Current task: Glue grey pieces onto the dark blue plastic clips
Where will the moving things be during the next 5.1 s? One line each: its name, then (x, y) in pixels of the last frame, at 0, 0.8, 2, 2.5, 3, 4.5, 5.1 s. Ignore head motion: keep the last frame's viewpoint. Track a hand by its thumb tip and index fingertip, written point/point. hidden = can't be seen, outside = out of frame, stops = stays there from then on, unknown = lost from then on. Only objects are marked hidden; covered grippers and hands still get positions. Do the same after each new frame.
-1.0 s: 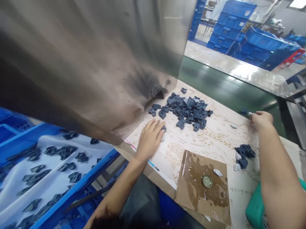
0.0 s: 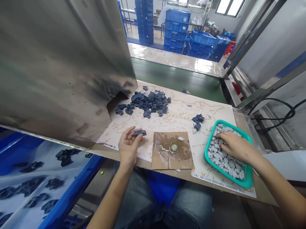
dark blue plastic clip: (140, 132) (144, 133) (135, 131) (135, 133) (139, 141) (145, 154) (142, 138)
small grey piece: hidden (219, 141) (171, 140) (169, 144) (171, 142) (162, 153) (190, 125)
left hand: (142, 133)/(135, 128) (147, 135)/(144, 125) (141, 132)/(140, 125) (142, 135)/(140, 132) (146, 142)/(143, 139) (151, 155)/(149, 151) (147, 139)/(145, 136)
right hand: (220, 142)/(215, 138) (214, 142)/(214, 140) (167, 140)/(168, 137) (170, 143)/(171, 146) (167, 141)/(174, 140) (168, 155)/(159, 157) (191, 122)/(190, 122)

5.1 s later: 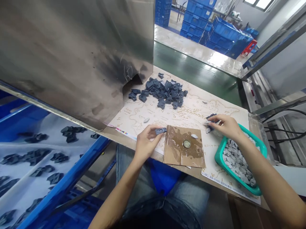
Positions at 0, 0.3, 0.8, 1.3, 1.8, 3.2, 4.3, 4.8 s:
dark blue plastic clip: (161, 131) (162, 133) (164, 135) (165, 135) (164, 135) (165, 145) (169, 152) (198, 77)
small grey piece: hidden hidden hidden hidden (238, 145) (183, 140) (178, 153) (202, 77)
left hand: (163, 133)/(160, 129) (164, 135)/(161, 131) (165, 136)/(161, 133) (164, 136)/(161, 133) (165, 136)/(163, 133) (171, 149)/(169, 141) (179, 155)/(180, 151) (160, 95)/(158, 84)
right hand: (208, 122)/(206, 121) (235, 134)/(234, 136) (228, 151)/(226, 146) (229, 148)/(227, 145) (232, 143)/(231, 142) (191, 141)/(189, 140) (183, 155)/(180, 157) (207, 77)/(206, 83)

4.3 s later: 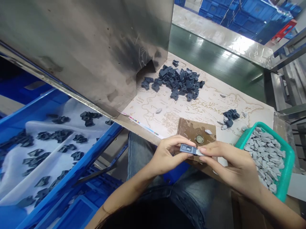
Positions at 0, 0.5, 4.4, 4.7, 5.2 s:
dark blue plastic clip: (188, 149) (226, 65) (210, 49) stops
small grey piece: (199, 152) (232, 66) (209, 54) stops
dark blue plastic clip: hidden hidden (198, 97) (204, 115) (205, 118)
small grey piece: hidden hidden hidden (290, 159) (234, 141)
left hand: (196, 153)/(196, 148) (176, 85)/(175, 73) (198, 99)/(193, 97) (206, 119)/(204, 113) (211, 124)/(205, 119)
right hand: (201, 154)/(198, 155) (231, 67)/(229, 74) (278, 161)/(274, 159) (283, 158)/(269, 154) (225, 144)/(225, 140)

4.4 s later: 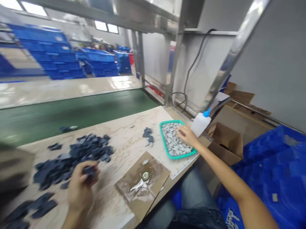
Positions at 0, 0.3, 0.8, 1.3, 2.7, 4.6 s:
dark blue plastic clip: (89, 171) (110, 169) (111, 167) (116, 166) (116, 172) (91, 120)
small grey piece: hidden (157, 144) (133, 165) (129, 172) (119, 167) (93, 123)
left hand: (94, 168)/(92, 167) (119, 168)/(117, 161) (125, 167)/(123, 163) (130, 169)/(132, 161) (131, 172)/(133, 168) (92, 158)/(94, 151)
right hand: (175, 132)/(174, 132) (167, 139)/(165, 139) (146, 164)/(145, 160) (142, 172)/(138, 174) (136, 166)/(134, 166) (174, 139)/(174, 134)

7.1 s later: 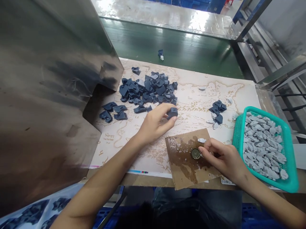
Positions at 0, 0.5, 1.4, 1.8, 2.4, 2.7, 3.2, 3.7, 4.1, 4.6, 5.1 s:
dark blue plastic clip: (173, 113) (173, 116) (179, 132) (180, 128) (181, 130) (179, 131) (180, 132) (182, 133) (194, 65) (191, 59) (191, 59)
small grey piece: (201, 150) (191, 149) (192, 134) (193, 129) (192, 132) (190, 133) (191, 135) (191, 135) (199, 65) (195, 63) (195, 63)
left hand: (174, 116)/(177, 113) (177, 119)/(180, 114) (188, 135)/(187, 137) (186, 129)/(192, 129) (189, 135)/(192, 129) (189, 135)/(192, 129) (191, 137)/(193, 130) (190, 137)/(194, 131) (132, 83)/(162, 75) (136, 82)/(164, 82) (163, 109)/(165, 105)
right hand: (198, 147)/(208, 156) (191, 147)/(192, 150) (197, 130)/(198, 132) (200, 125)/(204, 127) (198, 127)/(202, 131) (196, 128)/(200, 131) (199, 131)/(202, 135) (195, 132)/(202, 138) (204, 69)/(205, 66) (210, 60)/(212, 64) (249, 156)/(253, 149)

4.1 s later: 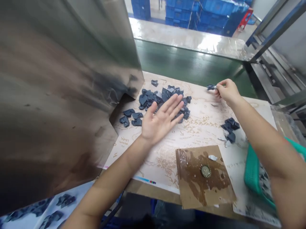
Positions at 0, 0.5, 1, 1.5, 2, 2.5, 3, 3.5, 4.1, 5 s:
dark blue plastic clip: hidden hidden (178, 119) (182, 125) (190, 138) (196, 147) (200, 151) (201, 158) (200, 157) (200, 165)
small grey piece: hidden hidden hidden hidden (266, 183) (207, 172) (229, 160) (217, 163) (211, 163) (209, 169)
left hand: (155, 98)/(181, 92) (159, 98)/(181, 98) (176, 122)/(178, 118) (183, 127)/(187, 120) (191, 138)/(200, 131) (194, 146)/(199, 145) (204, 155)/(206, 152) (207, 165)/(209, 163) (206, 163)/(209, 163) (205, 170)/(207, 172)
right hand: (217, 88)/(219, 86) (224, 81)/(225, 85) (265, 184)/(269, 177) (272, 187)/(269, 186) (273, 181)/(254, 170) (210, 168)/(206, 169) (231, 154)/(229, 158) (221, 157)/(217, 163) (215, 164)/(209, 168) (213, 170)/(217, 183)

